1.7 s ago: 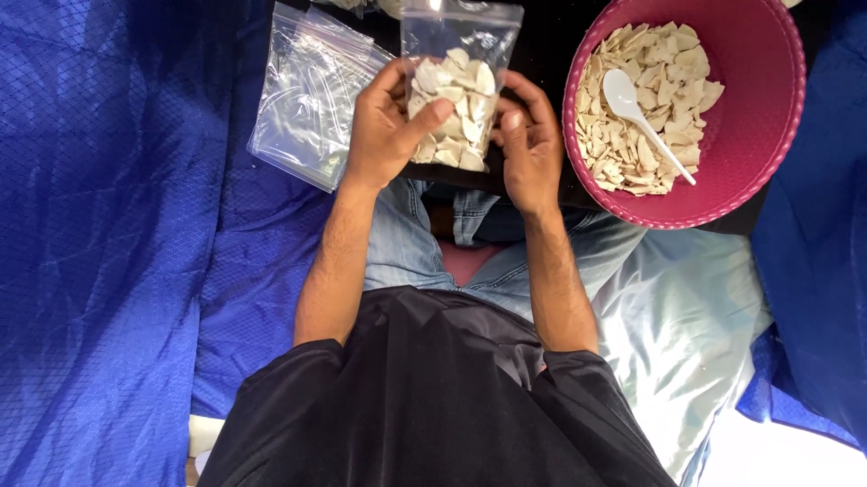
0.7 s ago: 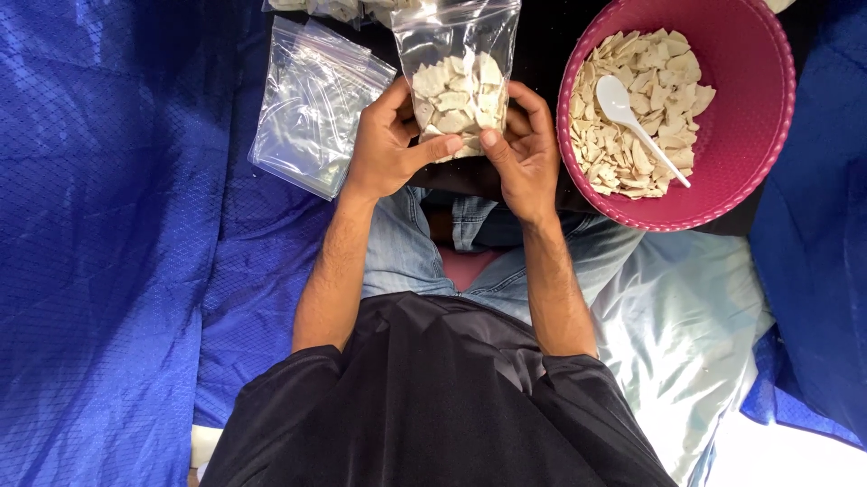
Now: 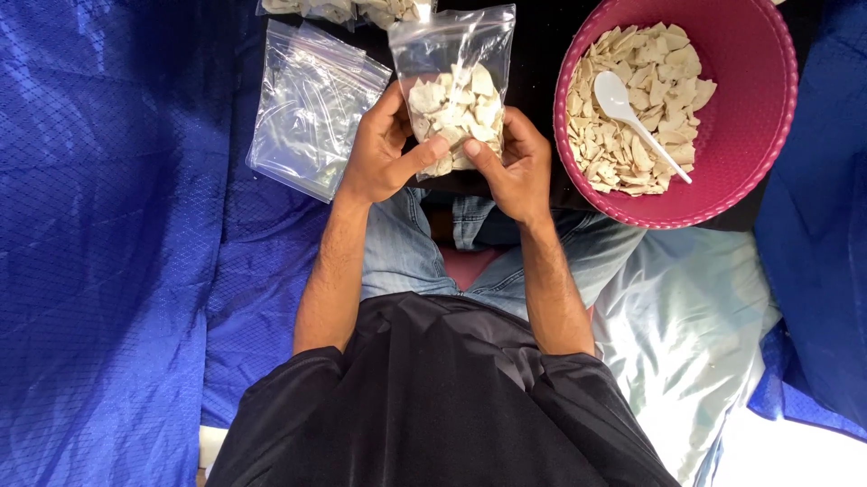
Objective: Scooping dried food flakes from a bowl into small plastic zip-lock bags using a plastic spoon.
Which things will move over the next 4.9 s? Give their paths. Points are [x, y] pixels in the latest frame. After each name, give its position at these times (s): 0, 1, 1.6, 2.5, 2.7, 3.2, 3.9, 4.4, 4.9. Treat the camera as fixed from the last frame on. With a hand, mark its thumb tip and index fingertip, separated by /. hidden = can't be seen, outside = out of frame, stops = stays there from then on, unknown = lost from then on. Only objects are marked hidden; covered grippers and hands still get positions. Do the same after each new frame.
small zip-lock bag of flakes: [455, 97] [464, 105] [471, 136] [441, 103] [442, 112] [437, 127] [470, 127] [468, 120] [479, 130]
left hand: [442, 148]/[438, 85] [448, 150]/[437, 78] [447, 147]/[458, 96] [429, 131]/[399, 45] [432, 138]/[421, 82] [435, 155]/[419, 90] [475, 189]/[490, 48] [479, 180]/[491, 41] [491, 181]/[508, 69]
right hand: [468, 147]/[475, 116] [467, 160]/[486, 114] [535, 121]/[515, 134] [495, 132]/[491, 139] [496, 132]/[495, 138] [498, 129]/[496, 132] [489, 140]/[493, 140] [475, 171]/[498, 150] [474, 181]/[511, 142]

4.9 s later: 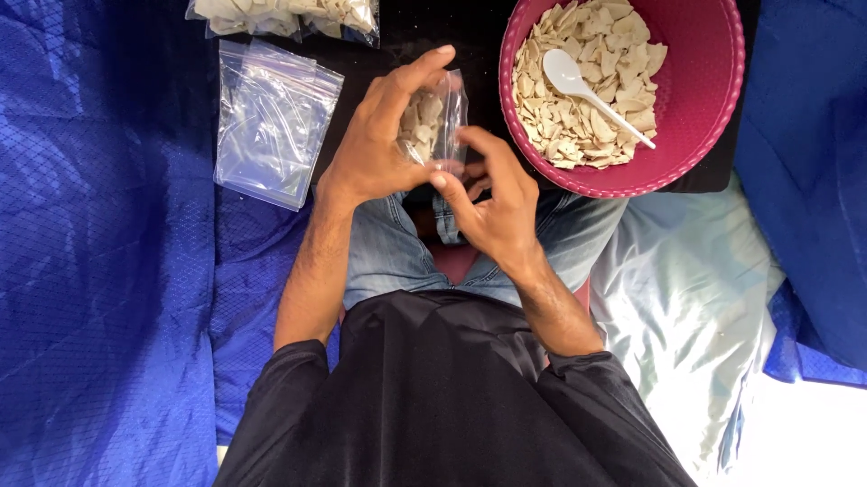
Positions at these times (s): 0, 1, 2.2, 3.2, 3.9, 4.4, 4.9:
small zip-lock bag of flakes: [431, 124] [454, 130] [451, 135] [456, 137] [454, 149] [463, 147] [464, 143]
white plastic spoon: [588, 92] [660, 51] [606, 89] [556, 123] [599, 93] [600, 90] [613, 86]
left hand: [458, 172]/[443, 59] [484, 187]/[481, 62] [474, 192]/[477, 72] [480, 196]/[484, 74] [469, 199]/[498, 129] [472, 183]/[464, 134] [471, 178]/[467, 128]
right hand: [436, 175]/[464, 131] [693, 74]/[690, 54] [631, 102]/[636, 107] [590, 136]/[592, 122] [618, 108]/[625, 92] [627, 107]/[630, 86] [633, 108]/[642, 89]

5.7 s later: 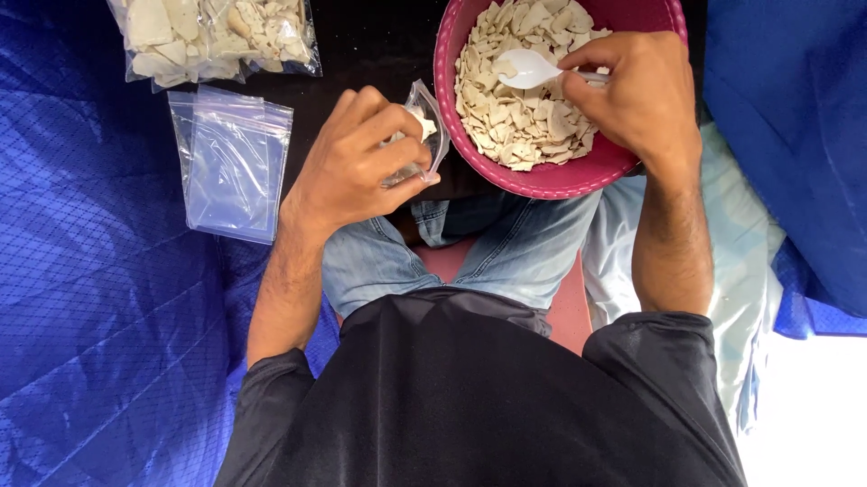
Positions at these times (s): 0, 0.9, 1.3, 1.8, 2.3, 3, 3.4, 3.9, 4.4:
white plastic spoon: [545, 72] [560, 87] [565, 81] [559, 87] [499, 82] [512, 81] [532, 62] [556, 50] [541, 82]
right hand: [576, 78]/[572, 53] [589, 92]/[589, 83] [592, 86]/[594, 75] [589, 93]/[588, 77] [541, 96]/[535, 80] [535, 91]/[538, 79] [559, 76]/[560, 59] [583, 59]/[583, 46] [571, 90]/[569, 70]

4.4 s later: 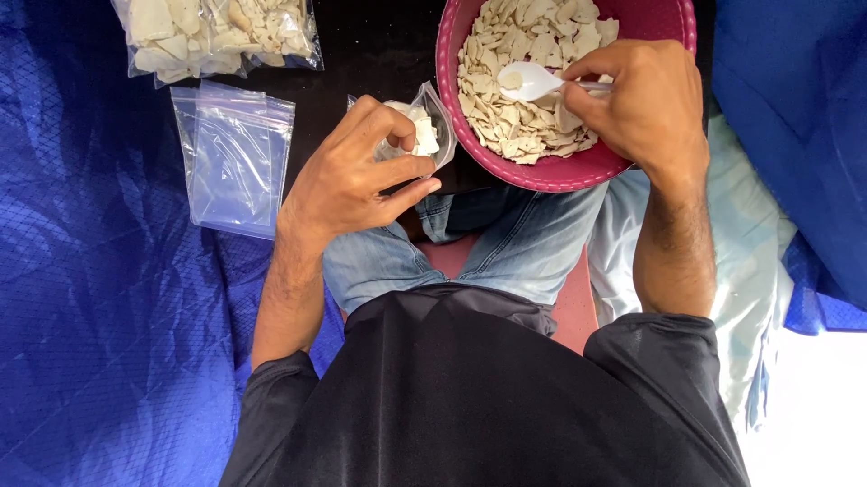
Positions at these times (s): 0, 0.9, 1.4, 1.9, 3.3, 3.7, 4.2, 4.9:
white plastic spoon: [547, 82] [584, 44] [574, 66] [565, 74] [540, 109] [543, 123] [537, 140] [581, 64]
left hand: [430, 177]/[427, 171] [438, 186]/[432, 167] [439, 188]/[432, 170] [442, 187]/[434, 171] [414, 144]/[417, 139] [411, 144]/[416, 142] [435, 167]/[421, 155] [441, 171]/[426, 160]
right hand: [578, 91]/[576, 70] [613, 57]/[615, 61] [599, 76]/[604, 66] [585, 83]/[592, 69] [566, 116]/[568, 108] [570, 127]/[573, 120] [573, 146]/[572, 134] [607, 83]/[610, 65]

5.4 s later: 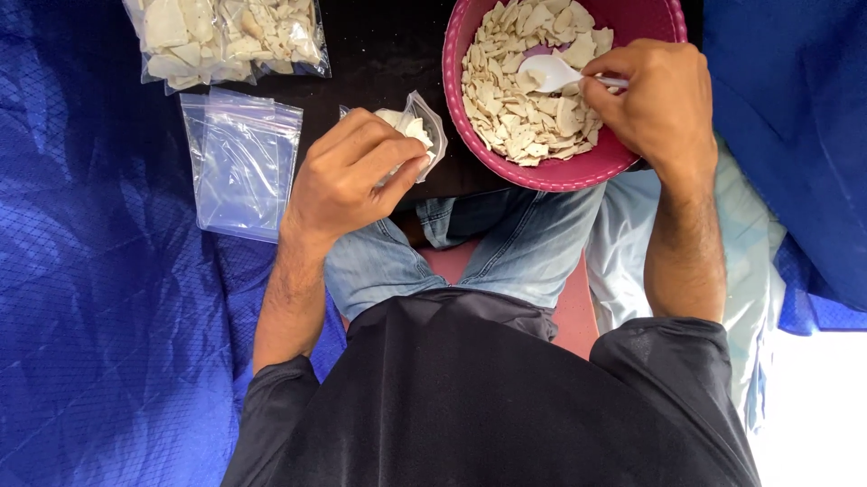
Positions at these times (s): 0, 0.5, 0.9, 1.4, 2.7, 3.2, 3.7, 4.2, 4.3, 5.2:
white plastic spoon: [565, 74] [551, 91] [540, 77] [530, 71] [494, 102] [548, 72] [560, 61] [542, 60] [531, 70] [547, 68]
left hand: [420, 152]/[419, 154] [427, 171]/[419, 164] [425, 169]/[416, 163] [421, 174]/[419, 174] [422, 171]/[422, 166] [430, 173]/[417, 169] [430, 176]/[417, 166] [429, 175]/[418, 165] [429, 174]/[418, 163] [419, 161]/[399, 164]
right hand: [593, 82]/[594, 65] [585, 96]/[584, 75] [564, 84]/[568, 74] [561, 85]/[563, 66] [520, 116]/[529, 108] [561, 82]/[565, 68] [581, 73]/[586, 61] [566, 65]/[569, 61] [553, 77]/[554, 72] [569, 78]/[573, 75]

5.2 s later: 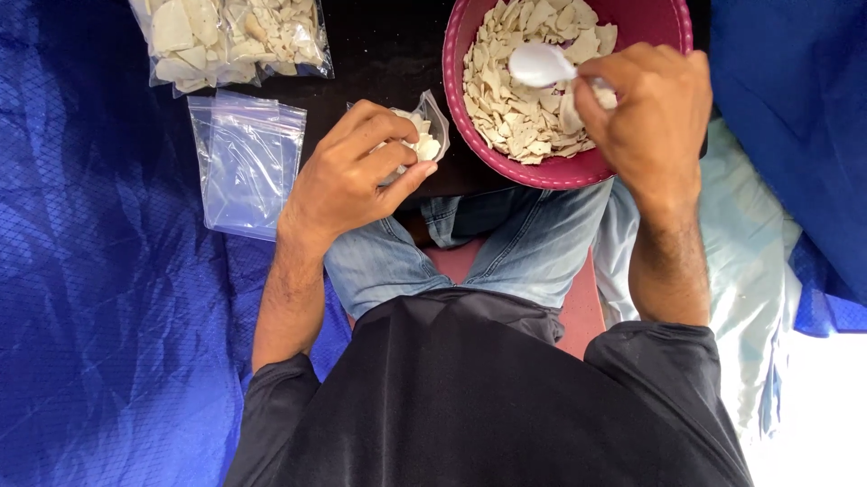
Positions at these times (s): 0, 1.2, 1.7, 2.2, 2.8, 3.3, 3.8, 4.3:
small zip-lock bag of flakes: [420, 135] [422, 132] [410, 118] [380, 100] [393, 122] [398, 126] [393, 120] [399, 127]
white plastic spoon: [558, 68] [529, 88] [620, 49] [602, 76] [579, 81] [570, 90] [607, 72] [604, 52]
left hand: [428, 160]/[408, 163] [432, 168]/[419, 170] [423, 155]/[415, 150] [304, 80]/[305, 64] [376, 101]/[329, 40] [410, 102]/[350, 4] [400, 136]/[348, 12] [410, 144]/[356, 10]
right hand: [580, 77]/[585, 74] [563, 104]/[565, 87] [642, 65]/[650, 52] [632, 83]/[637, 72] [614, 83]/[618, 68] [592, 93]/[596, 81] [631, 83]/[640, 68] [622, 65]/[635, 54]

